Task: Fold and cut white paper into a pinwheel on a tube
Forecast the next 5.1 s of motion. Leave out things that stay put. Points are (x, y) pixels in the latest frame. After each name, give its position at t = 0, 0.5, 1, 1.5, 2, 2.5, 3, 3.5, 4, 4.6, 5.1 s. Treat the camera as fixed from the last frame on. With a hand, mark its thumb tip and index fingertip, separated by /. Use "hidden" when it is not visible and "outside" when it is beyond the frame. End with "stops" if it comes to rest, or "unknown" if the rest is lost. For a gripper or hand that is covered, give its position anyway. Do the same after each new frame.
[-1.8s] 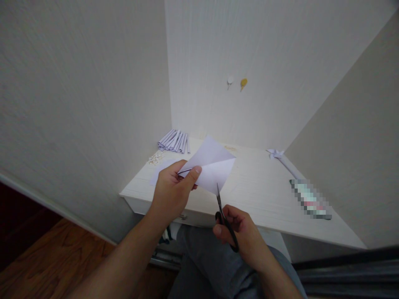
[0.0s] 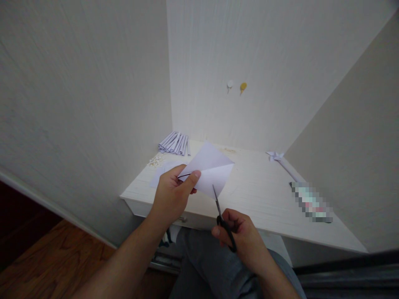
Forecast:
white creased paper square: (208, 169) (211, 174) (211, 174) (209, 175) (212, 176) (211, 177) (210, 177) (184, 160) (212, 206) (228, 189) (228, 189)
black-handled scissors: (221, 217) (221, 217) (221, 216) (219, 215) (221, 215) (221, 215) (221, 215) (213, 223) (244, 202) (261, 203) (257, 206)
left hand: (202, 171)/(199, 179) (204, 175)/(202, 185) (204, 176)/(202, 184) (203, 177)/(201, 185) (204, 178)/(202, 187) (203, 180)/(201, 190) (203, 180)/(201, 189) (182, 164)/(180, 170) (205, 200)/(203, 202) (220, 195)/(219, 195) (226, 200)/(217, 188)
right hand: (208, 228)/(224, 230) (208, 229)/(224, 231) (208, 227)/(225, 231) (206, 227)/(223, 230) (207, 225)/(224, 230) (208, 226)/(223, 230) (208, 226)/(224, 230) (203, 238)/(215, 234) (224, 212)/(233, 209) (236, 203)/(245, 203) (233, 204)/(241, 201)

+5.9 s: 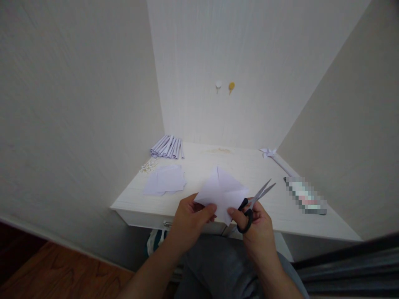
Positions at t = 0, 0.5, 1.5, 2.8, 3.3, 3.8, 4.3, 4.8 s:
white creased paper square: (221, 193) (202, 173) (203, 175) (204, 174) (203, 174) (204, 176) (206, 179) (207, 180)
black-handled scissors: (252, 204) (238, 205) (220, 224) stops
left hand: (217, 207)/(216, 209) (198, 186)/(197, 188) (199, 188)/(196, 188) (201, 188)/(196, 190) (201, 187)/(196, 188) (201, 191)/(197, 191) (203, 193)/(199, 195) (204, 195)/(200, 196)
right hand: (228, 208)/(235, 204) (225, 210)/(230, 214) (207, 240)/(223, 237) (209, 236)/(225, 236) stops

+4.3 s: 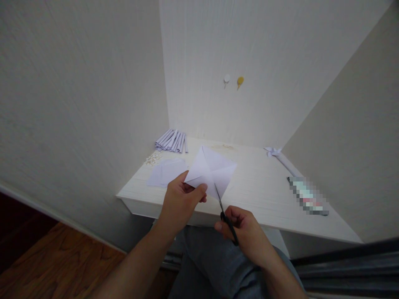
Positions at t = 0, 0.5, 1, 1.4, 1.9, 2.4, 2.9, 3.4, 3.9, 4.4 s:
white creased paper square: (211, 171) (213, 173) (214, 174) (214, 175) stops

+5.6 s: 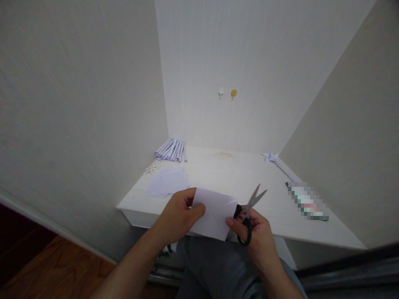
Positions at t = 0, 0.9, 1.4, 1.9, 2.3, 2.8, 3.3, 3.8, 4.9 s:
white creased paper square: (213, 213) (221, 203) (222, 203) (204, 175) (209, 176) (209, 177) (209, 176) (209, 180) (213, 186)
black-handled scissors: (247, 212) (251, 212) (252, 210) (223, 223) (222, 226) (222, 224) stops
left hand: (208, 207)/(213, 205) (214, 209)/(212, 207) (218, 211)/(215, 209) (202, 186)/(200, 189) (206, 189)/(204, 190) (206, 188)/(204, 193) (206, 187)/(204, 192) (208, 191)/(206, 197) (210, 195)/(208, 201)
right hand: (226, 218)/(230, 213) (231, 214)/(235, 221) (230, 212)/(234, 219) (210, 236)/(215, 233) (208, 243)/(221, 243) (209, 237)/(226, 241) (210, 233)/(228, 239) stops

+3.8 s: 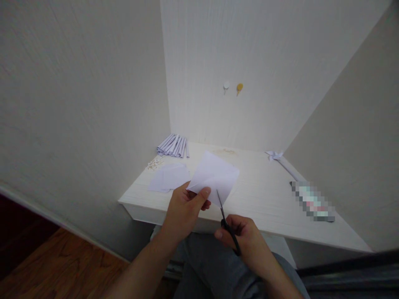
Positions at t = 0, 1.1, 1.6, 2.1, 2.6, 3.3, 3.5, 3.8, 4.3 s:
white creased paper square: (213, 177) (216, 183) (214, 184) (211, 187) (211, 188) (210, 188) (211, 188) (210, 189) (200, 183)
left hand: (212, 188)/(209, 195) (213, 192)/(211, 199) (211, 193)/(208, 196) (203, 186)/(201, 182) (206, 188)/(204, 187) (205, 189)/(204, 188) (205, 189)/(204, 189) (205, 190)/(204, 189) (195, 183)/(193, 182)

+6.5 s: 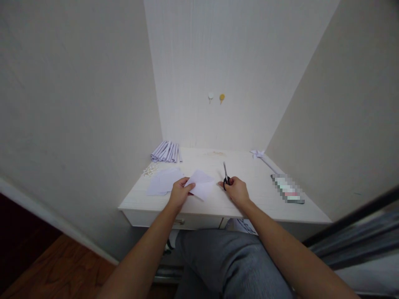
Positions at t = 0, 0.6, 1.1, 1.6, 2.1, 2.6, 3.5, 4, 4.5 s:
white creased paper square: (200, 184) (198, 178) (194, 178) (189, 177) (182, 174) (184, 184) (180, 183) hidden hidden
black-handled scissors: (226, 176) (221, 175) (219, 181) (219, 187) stops
left hand: (197, 185)/(195, 182) (197, 184)/(195, 179) (195, 185)/(193, 182) (192, 185)/(190, 185) (188, 183)/(188, 181) (190, 187)/(186, 180) (187, 186)/(179, 174) unknown
right hand: (220, 182)/(226, 186) (219, 181)/(224, 179) (219, 183)/(221, 182) (213, 186)/(216, 186) (194, 184)/(204, 180) (201, 193)/(201, 192) (197, 203)/(193, 202) unknown

